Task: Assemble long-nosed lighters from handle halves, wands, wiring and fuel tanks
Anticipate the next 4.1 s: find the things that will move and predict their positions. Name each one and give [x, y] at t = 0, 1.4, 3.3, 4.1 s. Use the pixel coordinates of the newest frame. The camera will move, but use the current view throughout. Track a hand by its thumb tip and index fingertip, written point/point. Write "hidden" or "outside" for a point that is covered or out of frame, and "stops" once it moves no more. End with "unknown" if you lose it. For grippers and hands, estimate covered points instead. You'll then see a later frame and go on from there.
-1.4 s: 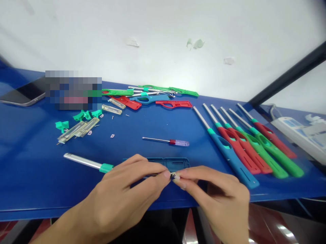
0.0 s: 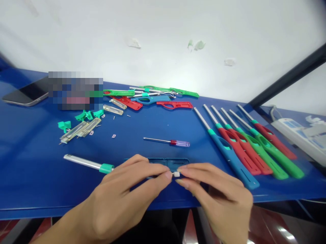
metal wand with green collar and wiring: [106, 168] [103, 166] [109, 160] [106, 154]
blue lighter handle half: [160, 163] [169, 168] [158, 168] [159, 168]
left hand: [152, 177]/[170, 182] [159, 162]/[165, 162] [118, 156]/[124, 152] [117, 156]/[131, 160]
right hand: [178, 177]/[179, 177] [171, 174]/[172, 155] [171, 171]/[169, 167] [172, 172]/[169, 164]

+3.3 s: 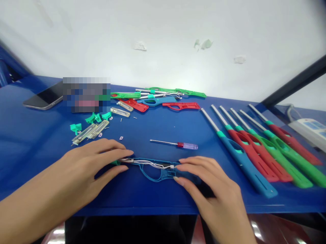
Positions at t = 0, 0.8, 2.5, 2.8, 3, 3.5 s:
metal wand with green collar and wiring: [117, 161] [114, 156] [121, 154] stops
left hand: [126, 158]/[132, 154] [125, 157]/[139, 161] unknown
right hand: [179, 174]/[176, 170] [179, 175]/[177, 167] [182, 169]/[179, 173] [180, 172]/[178, 175] [179, 173]/[178, 176] [179, 174]/[168, 170]

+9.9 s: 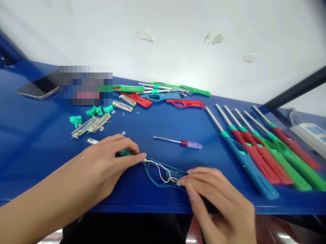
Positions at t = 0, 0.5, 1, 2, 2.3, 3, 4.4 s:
metal wand with green collar and wiring: [125, 153] [125, 153] [125, 153] [114, 148] [119, 149] [120, 149] [123, 150]

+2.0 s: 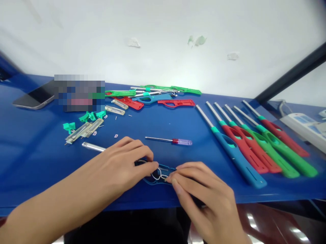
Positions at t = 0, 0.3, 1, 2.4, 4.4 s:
metal wand with green collar and wiring: [104, 150] [109, 151] [109, 151] [112, 151] [120, 148]
left hand: [133, 165]/[158, 173] [134, 165]/[158, 177] [134, 165]/[160, 173] [151, 167]/[156, 172] [136, 161]/[154, 165]

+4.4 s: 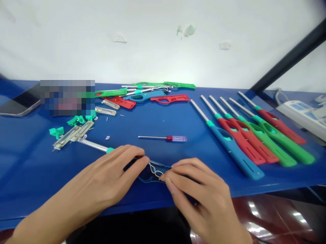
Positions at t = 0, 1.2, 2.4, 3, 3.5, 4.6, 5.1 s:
metal wand with green collar and wiring: [110, 150] [108, 155] [112, 163] [115, 163] [115, 164] [114, 164] [109, 163]
left hand: [127, 163]/[148, 165] [110, 158]/[131, 160] [135, 159]/[143, 164] [132, 163]/[144, 164] [121, 166]/[144, 164] [127, 168]/[145, 167] [64, 127]/[76, 123]
right hand: [169, 179]/[160, 181] [153, 168]/[150, 160] [156, 168]/[150, 162] [158, 169]/[152, 170] [158, 168]/[152, 170] [163, 167]/[153, 166] [177, 169]/[172, 174]

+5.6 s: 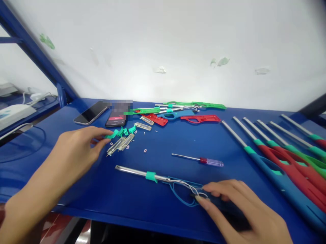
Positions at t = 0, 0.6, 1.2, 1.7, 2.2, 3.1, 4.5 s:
blue lighter handle half: [198, 195] [197, 192] [197, 192] [197, 192] [200, 192] [209, 191] [205, 191]
green plastic trigger: [113, 135] [167, 176] [183, 192] [187, 193] [187, 190] [179, 159] [179, 159]
left hand: [109, 136]/[115, 135] [167, 176]/[173, 173] [184, 185]/[184, 193] [176, 189]/[186, 195] [175, 187]/[188, 191] [198, 190]/[208, 198] [181, 193]/[202, 197]
right hand: [202, 198]/[205, 192] [202, 192]/[198, 196] [206, 189]/[201, 196] [205, 187]/[205, 197] [215, 186]/[207, 194] [220, 185]/[208, 184] [217, 185]/[205, 187]

